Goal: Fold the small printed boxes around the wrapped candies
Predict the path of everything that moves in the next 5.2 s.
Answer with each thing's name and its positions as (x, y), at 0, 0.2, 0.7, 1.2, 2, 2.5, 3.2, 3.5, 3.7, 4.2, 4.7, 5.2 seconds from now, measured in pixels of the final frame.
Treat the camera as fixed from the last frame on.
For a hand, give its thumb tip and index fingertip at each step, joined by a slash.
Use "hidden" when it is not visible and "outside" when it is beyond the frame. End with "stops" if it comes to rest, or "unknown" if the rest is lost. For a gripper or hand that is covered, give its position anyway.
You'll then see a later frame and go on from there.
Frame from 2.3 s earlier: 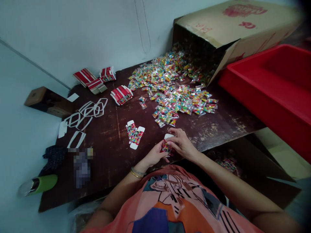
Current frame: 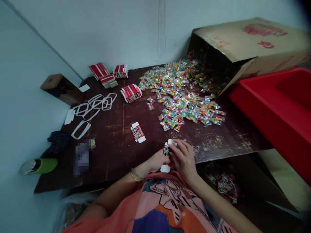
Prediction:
small colorful printed box: (167, 154) (168, 155) (171, 161) (175, 171) (166, 173) (155, 141) (170, 152) (172, 158) (170, 159) (169, 157) (170, 157) (170, 159)
wrapped candy: hidden hidden hidden hidden hidden hidden (176, 144) (175, 153) hidden hidden hidden hidden
left hand: (172, 164)/(176, 154) (173, 164)/(174, 157) (178, 164)/(175, 161) (175, 166)/(175, 161) (166, 173)/(171, 148) (155, 146)/(155, 145) (173, 162)/(173, 150) (177, 164)/(177, 162) (177, 165)/(177, 164) (175, 164)/(176, 157) (169, 151)/(175, 158) (170, 157)/(175, 157)
right hand: (173, 153)/(169, 146) (168, 155)/(169, 156) (175, 158)/(177, 153) (177, 170)/(175, 165) (170, 164)/(164, 163) (174, 170)/(172, 156) (177, 145)/(176, 144) (176, 150)/(175, 150) (174, 153)/(172, 155) (172, 154)/(169, 157) (179, 154)/(173, 147) (174, 156)/(168, 153)

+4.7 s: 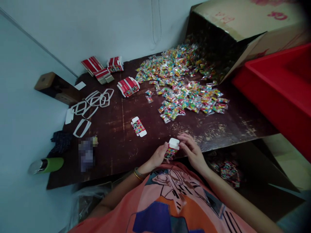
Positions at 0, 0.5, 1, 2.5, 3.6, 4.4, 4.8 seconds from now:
small colorful printed box: (172, 150) (171, 152) (191, 148) hidden hidden hidden hidden
small colorful printed box: (138, 126) (138, 126) (138, 126) (175, 151) (171, 165) (157, 167) (172, 141)
wrapped candy: hidden hidden hidden hidden hidden (221, 105) (200, 128)
left hand: (170, 144)/(177, 149) (172, 149)/(177, 149) (163, 138)/(164, 136) (184, 160)/(180, 157) (173, 154)/(178, 156) (154, 170)/(157, 164) (175, 146)/(175, 139)
right hand: (180, 145)/(174, 139) (176, 148)/(169, 145) (198, 142)/(191, 139) (176, 156)/(175, 154) (172, 152)/(172, 158) (212, 112)/(215, 106) (202, 131)/(202, 129)

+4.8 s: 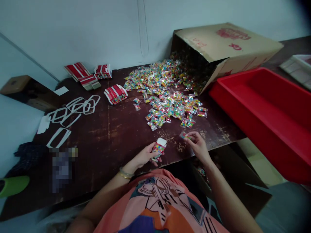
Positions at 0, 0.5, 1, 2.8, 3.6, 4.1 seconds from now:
small colorful printed box: (158, 149) (166, 152) (162, 151) hidden hidden hidden
red and white stack of flat boxes: (116, 95) (116, 95) (116, 95) (113, 100) (131, 151) (155, 158)
white paper band: (115, 93) (115, 93) (115, 93) (113, 99) (131, 150) (155, 158)
wrapped candy: (184, 136) (170, 145) hidden hidden hidden hidden
left hand: (160, 154)/(162, 147) (166, 162)/(171, 149) (161, 142)/(167, 148) (117, 109)/(113, 103) (124, 147)/(123, 147) (149, 159)/(145, 143)
right hand: (185, 139)/(185, 137) (173, 147)/(171, 145) (173, 149)/(168, 145) (187, 143)/(184, 141) (134, 139)/(130, 134) (169, 154)/(169, 144)

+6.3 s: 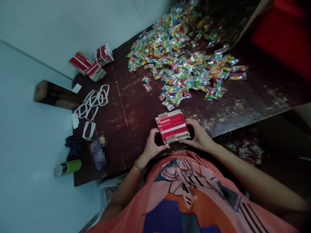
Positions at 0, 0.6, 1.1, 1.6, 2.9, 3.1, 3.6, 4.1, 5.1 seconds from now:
red and white stack of flat boxes: (173, 127) (169, 126) (165, 124) (164, 126) (160, 129) (159, 127) (155, 124) (148, 125) (147, 126)
red and white stack of flat boxes: hidden hidden hidden hidden hidden hidden (162, 117) (162, 110) (175, 118)
white paper band: (173, 129) (170, 129) (167, 128) (165, 130) (161, 135) (161, 132) (160, 130) (157, 131) (150, 134)
left hand: (170, 148)/(160, 133) (172, 147)/(154, 128) (166, 140)/(155, 130) unknown
right hand: (181, 142)/(184, 124) (179, 141)/(182, 119) (175, 138)/(178, 125) (180, 141)/(178, 126) (172, 148)/(173, 131) (171, 143)/(172, 128) (166, 131)/(169, 125) (170, 127)/(171, 113) (177, 114)/(176, 101)

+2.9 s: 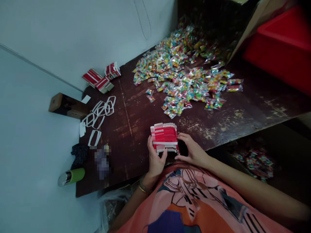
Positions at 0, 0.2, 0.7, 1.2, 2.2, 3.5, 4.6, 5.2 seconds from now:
red and white stack of flat boxes: (164, 137) (163, 135) (159, 132) (152, 133) (151, 134) (150, 133) (152, 136) (152, 148)
red and white stack of flat boxes: hidden hidden (166, 126) (165, 119) (178, 127) (199, 124) (212, 122) (211, 125)
white paper band: (165, 143) (165, 140) (164, 139) (160, 139) (154, 142) hidden (157, 141) (157, 155)
left hand: (165, 149)/(155, 138) (164, 148)/(154, 136) (162, 146)/(156, 136) (157, 145)/(152, 134) (150, 146)/(146, 136) (198, 117)/(195, 106) (145, 138)/(132, 128) (155, 157)/(149, 140)
right hand: (176, 157)/(176, 140) (175, 151)/(175, 136) (169, 140)/(172, 134) (174, 136)/(174, 122) (180, 123)/(179, 111) (201, 127)/(211, 113) (217, 130)/(214, 122) (160, 151)/(147, 139)

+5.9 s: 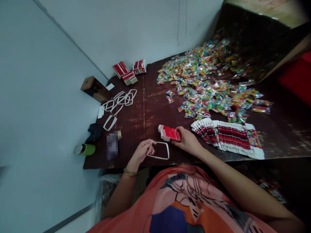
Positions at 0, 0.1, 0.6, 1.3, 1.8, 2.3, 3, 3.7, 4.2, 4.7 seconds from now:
red and white stack of flat boxes: (170, 133) (170, 136) (168, 139) (172, 140) (165, 137) (167, 132) stops
red and white stack of flat boxes: (228, 137) (228, 137) (228, 137) (228, 137) (228, 137) (228, 137) (220, 131) (230, 134) stops
white paper band: (158, 150) (159, 149) (167, 163) (156, 159) (147, 161) (118, 144) hidden hidden hidden hidden
small colorful printed box: hidden hidden hidden hidden hidden hidden (184, 137) (183, 131) (183, 147) (192, 150)
left hand: (152, 142)/(154, 143) (153, 142)/(155, 137) (164, 143)/(165, 141) (161, 139)/(156, 138) (153, 145)/(149, 145) (103, 132)/(103, 132) (182, 143)/(184, 134) (173, 137)/(175, 132) (190, 154)/(190, 150) (199, 158)/(197, 151)
right hand: (173, 142)/(175, 131) (172, 141)/(174, 133) (172, 138)/(169, 143) (187, 137)/(190, 131) (170, 146)/(168, 134) (173, 148)/(169, 141) (251, 137)/(261, 137) (183, 143)/(180, 137) (189, 148)/(185, 143) (194, 148)/(194, 152)

